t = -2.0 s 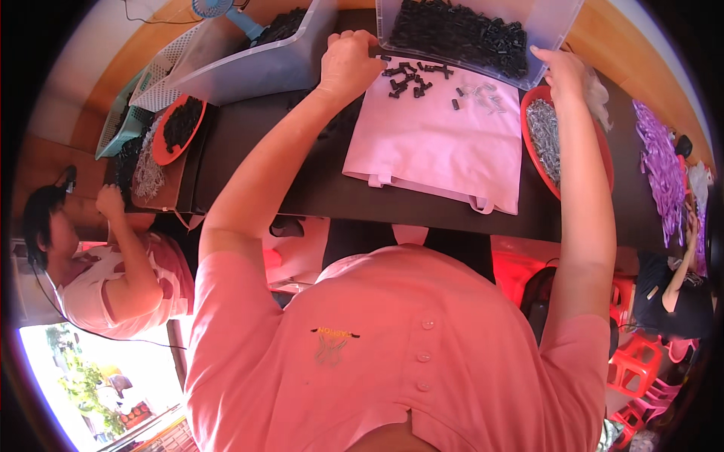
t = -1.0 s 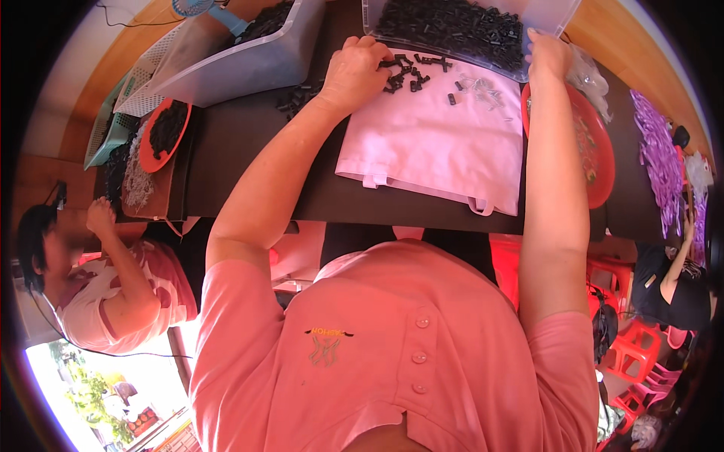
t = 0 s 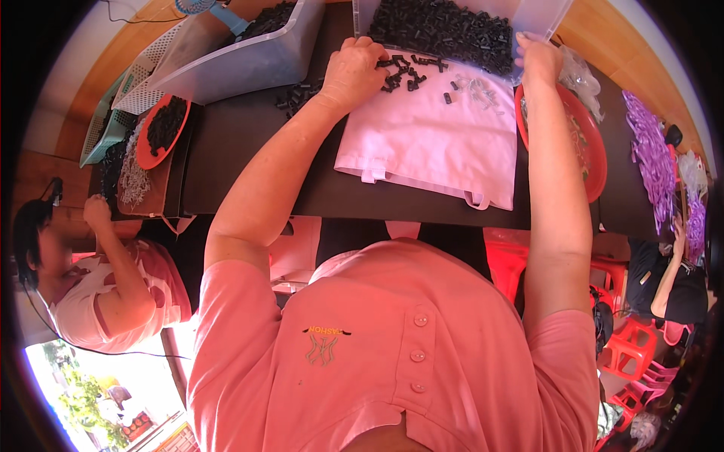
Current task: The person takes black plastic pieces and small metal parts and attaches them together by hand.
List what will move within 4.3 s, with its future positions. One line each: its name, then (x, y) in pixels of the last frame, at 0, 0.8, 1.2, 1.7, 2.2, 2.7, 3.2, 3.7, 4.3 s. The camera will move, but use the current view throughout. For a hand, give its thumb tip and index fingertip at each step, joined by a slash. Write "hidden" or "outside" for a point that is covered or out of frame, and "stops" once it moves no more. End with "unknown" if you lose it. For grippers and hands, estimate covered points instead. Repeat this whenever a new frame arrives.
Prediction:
clear plastic bin of black pieces: (450, 25) (445, 25) (442, 25) (439, 24) (431, 27) (435, 28) (431, 20) stops
left hand: (382, 70)/(382, 59) (384, 68)/(374, 53) (378, 68)/(372, 49) (366, 66)/(370, 54) (363, 60)/(367, 49) (366, 61)/(367, 50) (365, 61)/(365, 51) (366, 56)/(364, 49) (381, 42)/(377, 41)
right hand: (517, 34)/(521, 34) (514, 31)/(517, 32) (512, 28)/(514, 31) (509, 27)/(511, 30) (498, 29)/(501, 29) (499, 37)/(504, 31) (496, 34)/(501, 24) (472, 71)/(463, 67) (457, 79)/(448, 71)

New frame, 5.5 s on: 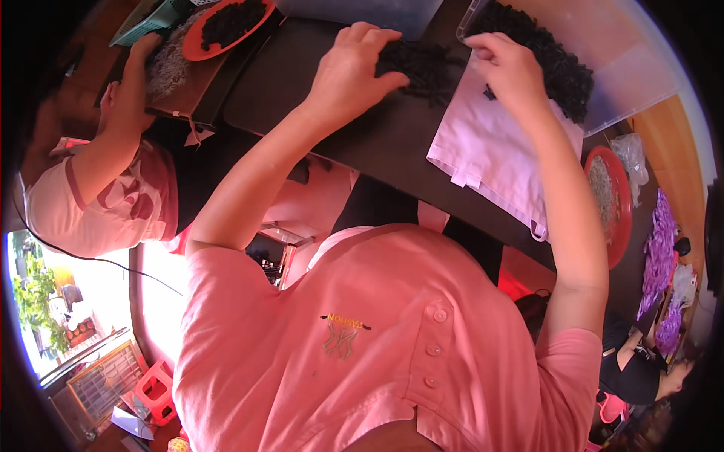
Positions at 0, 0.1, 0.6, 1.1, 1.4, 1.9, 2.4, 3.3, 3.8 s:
left hand: (402, 75)/(396, 32) (413, 96)/(406, 53) (568, 284)/(639, 271) (594, 132)/(672, 224) (656, 199)/(681, 281) (682, 234)/(690, 283) (596, 95)/(632, 143) (604, 346)/(596, 341) (581, 370)/(578, 358)
right hand: (478, 61)/(470, 44) (507, 72)/(501, 59) (533, 111)/(530, 100) (520, 111)/(516, 105) (513, 114)/(507, 109) (498, 105)/(496, 104) (545, 115)/(535, 103) (515, 104)/(512, 103) (510, 101)/(506, 97)

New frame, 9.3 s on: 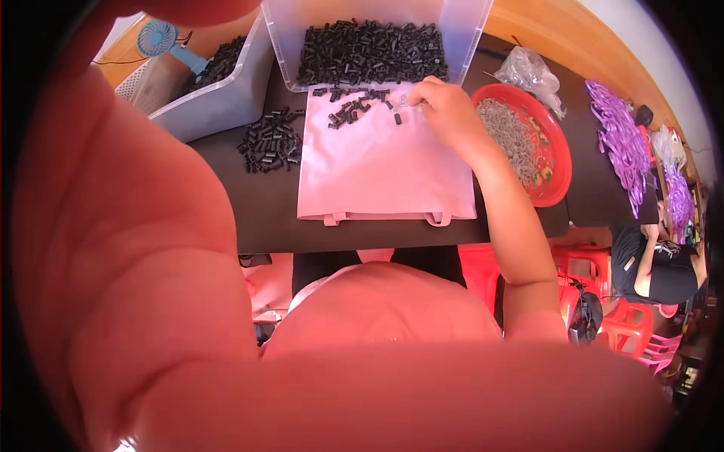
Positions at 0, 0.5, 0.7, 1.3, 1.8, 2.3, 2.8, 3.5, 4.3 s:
small black plastic piece: hidden hidden hidden (410, 114) (401, 115) (403, 120) (396, 103) (446, 69) hidden
small metal part: hidden hidden hidden (415, 111) (409, 104) (412, 113) (398, 105) hidden hidden
left hand: (134, 108)/(132, 19) (373, 99)/(364, 59) (393, 120)/(392, 109) (407, 117)/(404, 119) (395, 113)/(395, 119) (396, 124)/(395, 130) (389, 95)/(394, 110) (389, 123)/(396, 117) (393, 105)/(401, 104)
right hand: (430, 107)/(420, 101) (434, 105)/(423, 92) (430, 101)/(416, 85) (420, 106)/(409, 89) (421, 105)/(412, 86) (419, 109)/(413, 91) (400, 107)/(399, 103) (455, 70)/(447, 63) (412, 97)/(407, 93)

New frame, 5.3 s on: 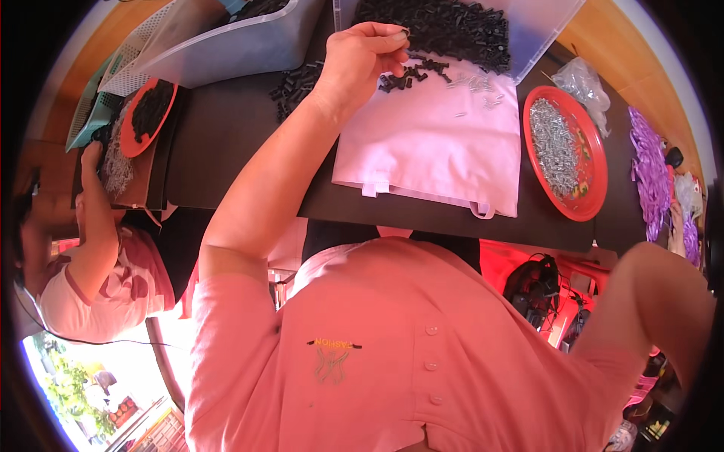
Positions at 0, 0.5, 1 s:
small black plastic piece: (405, 32) (407, 28) (403, 9)
left hand: (399, 34)/(404, 35) (402, 31)/(406, 31) (399, 13)/(402, 12)

